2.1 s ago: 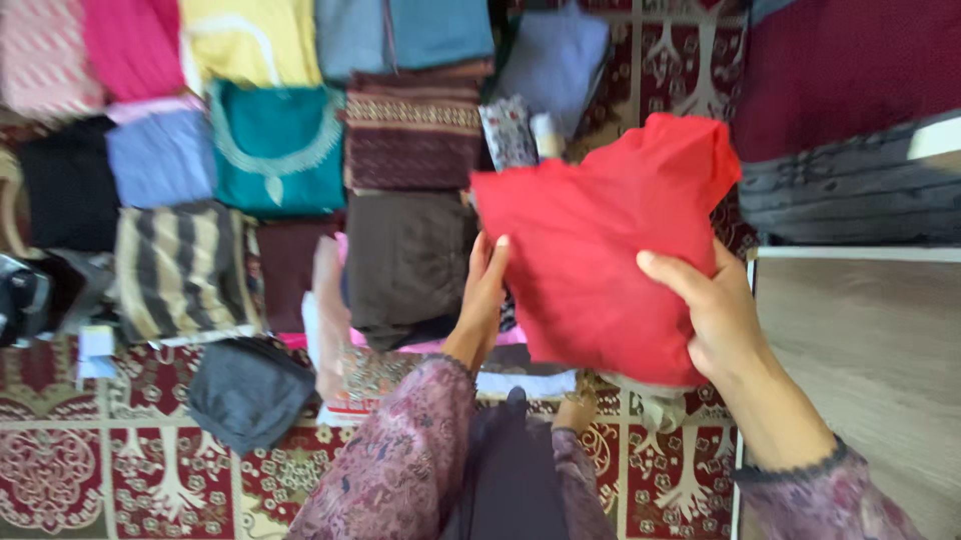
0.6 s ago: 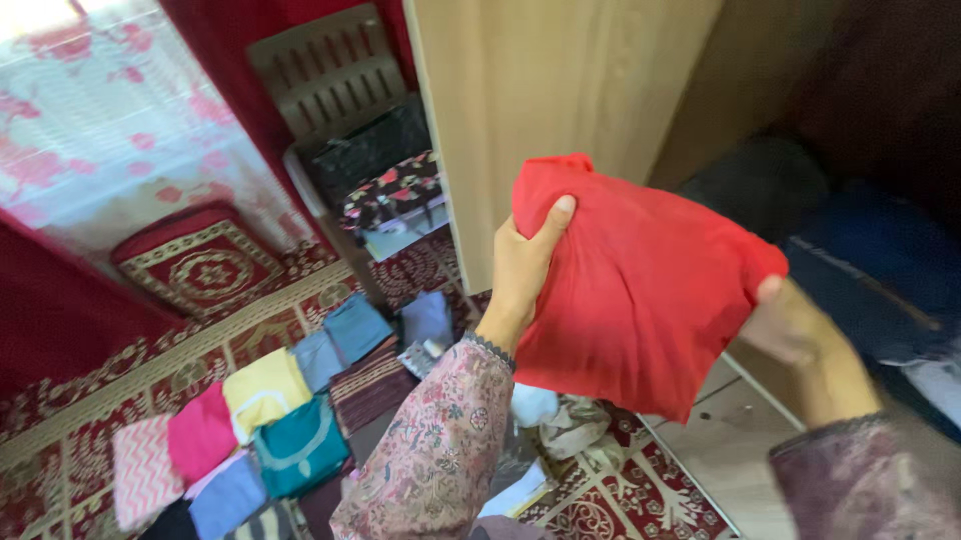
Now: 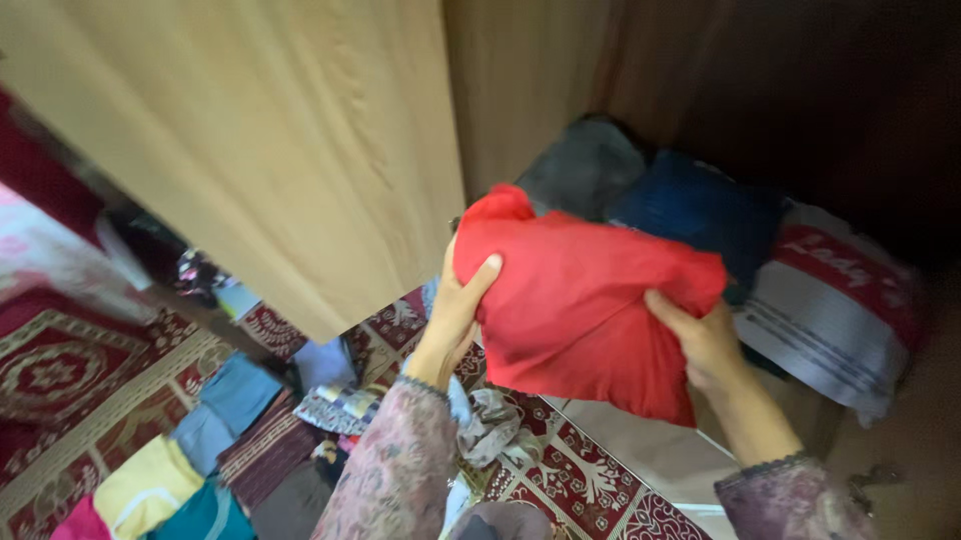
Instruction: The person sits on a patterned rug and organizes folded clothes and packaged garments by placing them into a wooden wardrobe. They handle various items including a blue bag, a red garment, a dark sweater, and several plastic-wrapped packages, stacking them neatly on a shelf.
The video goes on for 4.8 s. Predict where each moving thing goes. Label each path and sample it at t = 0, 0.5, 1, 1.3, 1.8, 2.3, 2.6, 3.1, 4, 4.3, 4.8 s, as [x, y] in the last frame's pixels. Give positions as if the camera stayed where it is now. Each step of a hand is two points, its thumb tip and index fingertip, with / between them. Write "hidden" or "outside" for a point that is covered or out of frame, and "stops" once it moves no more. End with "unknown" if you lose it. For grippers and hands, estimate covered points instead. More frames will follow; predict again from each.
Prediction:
folded red garment: [589, 312] [617, 348] [629, 215] [614, 166] [593, 210] [592, 203] [585, 202] [578, 215] [579, 194] [579, 194] hidden
left hand: [496, 261]/[481, 226] [539, 305]/[537, 269] [509, 242]/[507, 250] [557, 215]/[573, 221] [581, 219]/[565, 225] [592, 198]/[545, 203] [627, 199]/[611, 183] [634, 197]/[609, 184] [567, 215]/[546, 211] [448, 257]/[435, 252] [270, 428]/[241, 434]
right hand: [654, 297]/[659, 267] [676, 306]/[681, 288] [663, 163]/[670, 148] [642, 112]/[643, 103] [635, 194]/[637, 180] [644, 152]/[663, 152] [587, 144]/[591, 127] [574, 139]/[580, 133] [569, 187]/[568, 177] [456, 269]/[452, 255] [261, 403]/[251, 398]

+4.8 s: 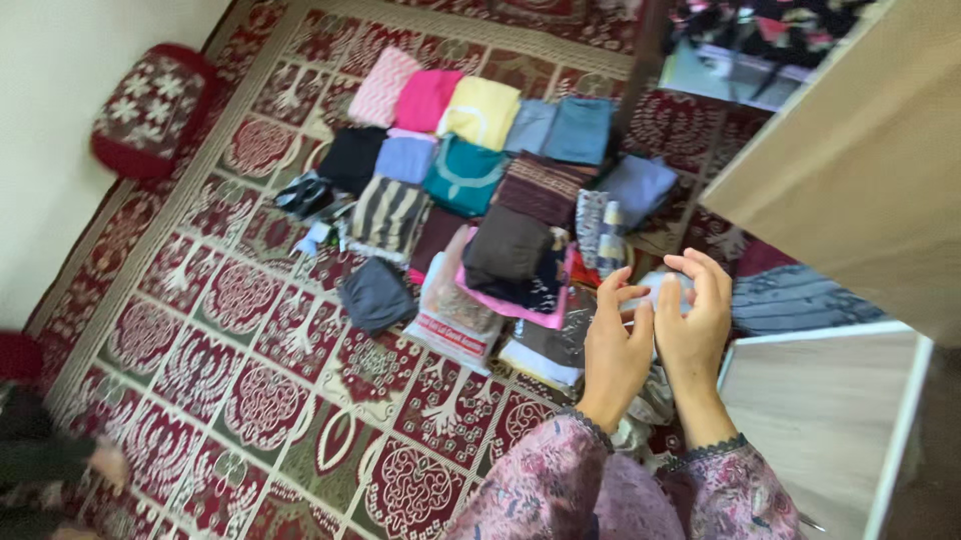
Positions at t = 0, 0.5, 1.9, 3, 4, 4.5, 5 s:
folded dark brown trousers: [508, 247] [508, 247] [508, 247] [508, 247] [508, 247] [508, 247] [531, 281]
left hand: [646, 305]/[624, 271] [562, 258]/[557, 245] [557, 340]/[555, 333] [591, 391]/[595, 390] [563, 402]/[564, 404] [546, 377]/[550, 376] [497, 304]/[492, 300]
right hand: [669, 278]/[669, 261] [567, 233]/[565, 222] [562, 324]/[565, 313] [639, 355]/[653, 345] [622, 401]/[639, 397] [584, 363]/[596, 358] [549, 312]/[547, 316]

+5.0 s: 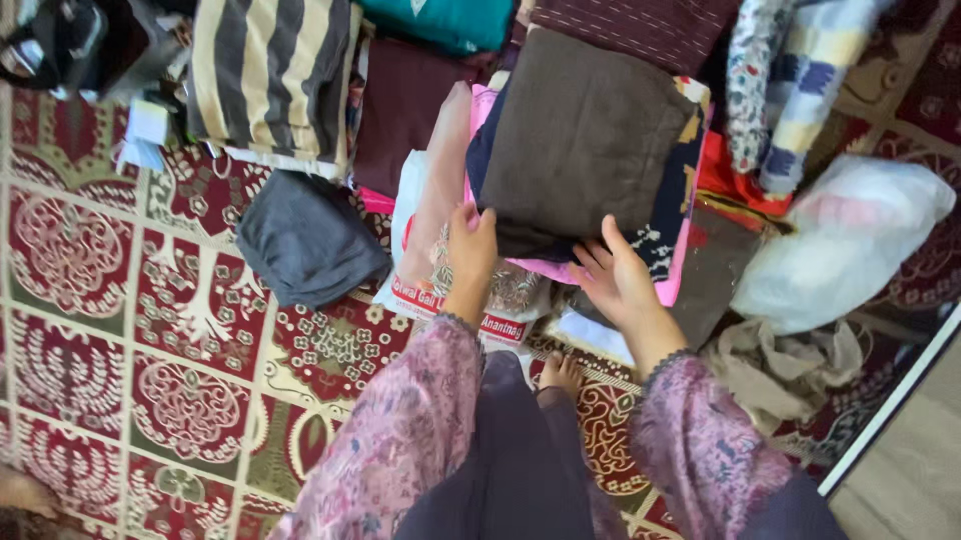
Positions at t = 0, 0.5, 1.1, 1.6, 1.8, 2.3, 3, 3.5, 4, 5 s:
folded dark brown trousers: [583, 143] [555, 104] [318, 192] [318, 192] [318, 192] [318, 192] [318, 192] [318, 192] [318, 192] hidden
navy sweater with yellow flower: [653, 218] [653, 218] [653, 218] [653, 218] [653, 218] [587, 146] [597, 149] hidden hidden hidden
left hand: [491, 206]/[478, 198] [541, 201]/[549, 185] [374, 257]/[383, 252] [503, 204]/[512, 199] [521, 208]/[524, 199] [545, 200]/[493, 167] [537, 174]/[528, 161] outside unknown
right hand: [613, 220]/[598, 225] [594, 163]/[554, 165] [407, 178]/[428, 153] [555, 184]/[566, 172] [631, 192]/[633, 185] [669, 197]/[677, 194] [668, 198]/[670, 191] outside unknown

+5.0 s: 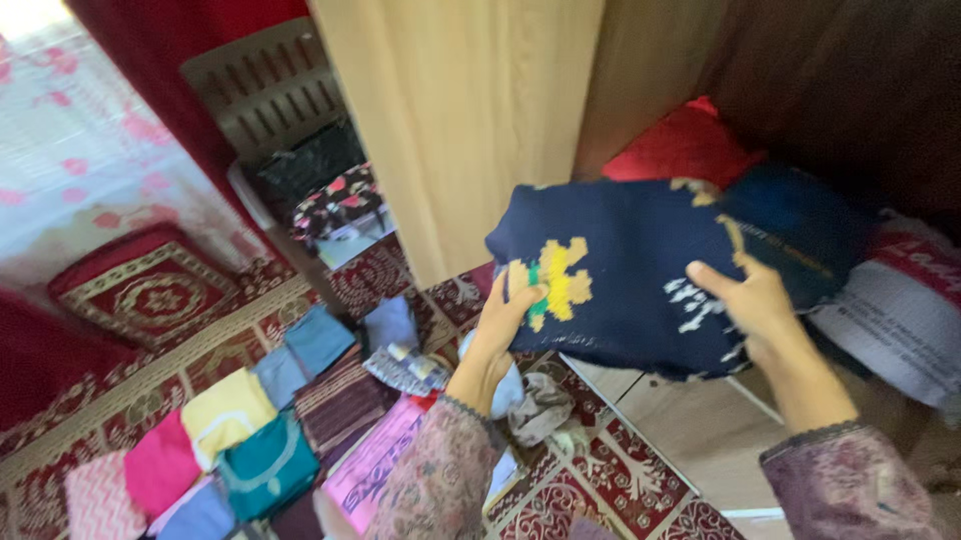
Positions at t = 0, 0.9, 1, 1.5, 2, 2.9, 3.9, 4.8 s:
navy sweater with yellow flower: [619, 273] [769, 179] [779, 171] [833, 146] [813, 194] [916, 165] [857, 194] [810, 175]
left hand: [541, 291]/[530, 266] [689, 222]/[668, 204] [698, 220]/[677, 205] [827, 232]/[773, 212] [815, 270]/[779, 269] [864, 188]/[844, 197] [806, 278]/[786, 271] [766, 196]/[747, 202]
right hand: [693, 271]/[708, 256] [811, 207]/[819, 205] [819, 198]/[829, 195] [875, 140]/[896, 127] [843, 190]/[854, 179] [916, 171]/[935, 172] [890, 177]/[904, 181] [831, 165]/[844, 161]

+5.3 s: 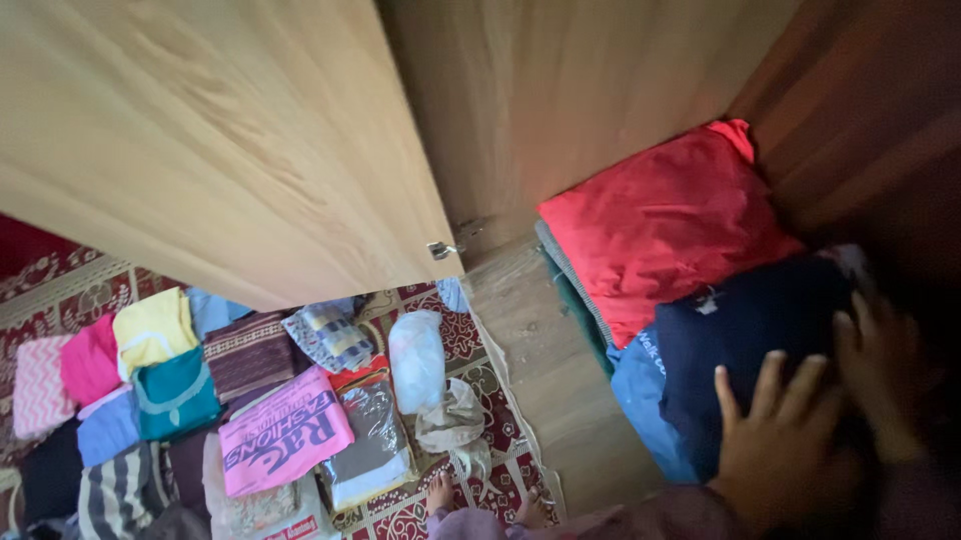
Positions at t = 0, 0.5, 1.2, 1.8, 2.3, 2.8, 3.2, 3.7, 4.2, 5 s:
navy sweater with yellow flower: [758, 360] [744, 376] [813, 384] [823, 404] [836, 417] [774, 487] [774, 487] [774, 487] [774, 487] hidden
left hand: [843, 438]/[831, 391] [785, 453]/[777, 416] [796, 449]/[813, 386] [787, 435]/[806, 351] [761, 474]/[778, 428] outside/[697, 510] outside/[645, 529] [603, 504]/[616, 471] [396, 399]/[414, 375] [13, 484]/[36, 459]
right hand: [842, 311]/[860, 297] [802, 333]/[827, 315] [867, 430]/[897, 413] [877, 440]/[919, 432] [734, 458]/[810, 449] [644, 517]/[718, 506] [687, 531]/[757, 538] [635, 478]/[695, 468] [477, 374]/[502, 340] [92, 433]/[104, 401]

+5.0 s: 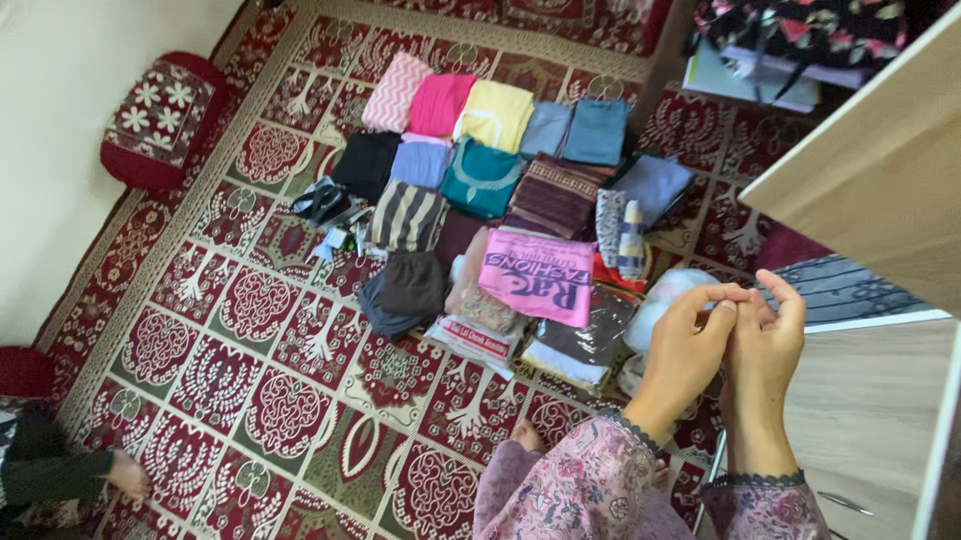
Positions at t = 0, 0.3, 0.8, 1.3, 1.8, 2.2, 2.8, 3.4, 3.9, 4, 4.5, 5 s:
peach embroidered net fabric: [480, 300] [480, 300] [480, 300] [480, 300] [480, 300] [480, 300] [494, 309] [484, 305] [481, 301] [470, 307] [441, 311] [440, 270]
left hand: [729, 305]/[742, 295] [644, 296]/[654, 282] [594, 327]/[599, 320] [568, 366]/[572, 362] [553, 360]/[557, 358] [515, 355]/[519, 353] [500, 332]/[503, 339] [493, 342]/[491, 339] [506, 316]/[504, 313] [492, 318]/[496, 319] [442, 323]/[450, 314] [427, 289]/[448, 277]
right hand: [747, 297]/[763, 277] [668, 290]/[686, 268] [622, 294]/[634, 283] [589, 325]/[600, 316] [584, 358]/[589, 355] [510, 336]/[509, 326] [500, 343]/[503, 316] [500, 326]/[496, 310] [514, 321]/[511, 307] [503, 335]/[500, 322] [496, 311]/[502, 305] [482, 257]/[484, 253]

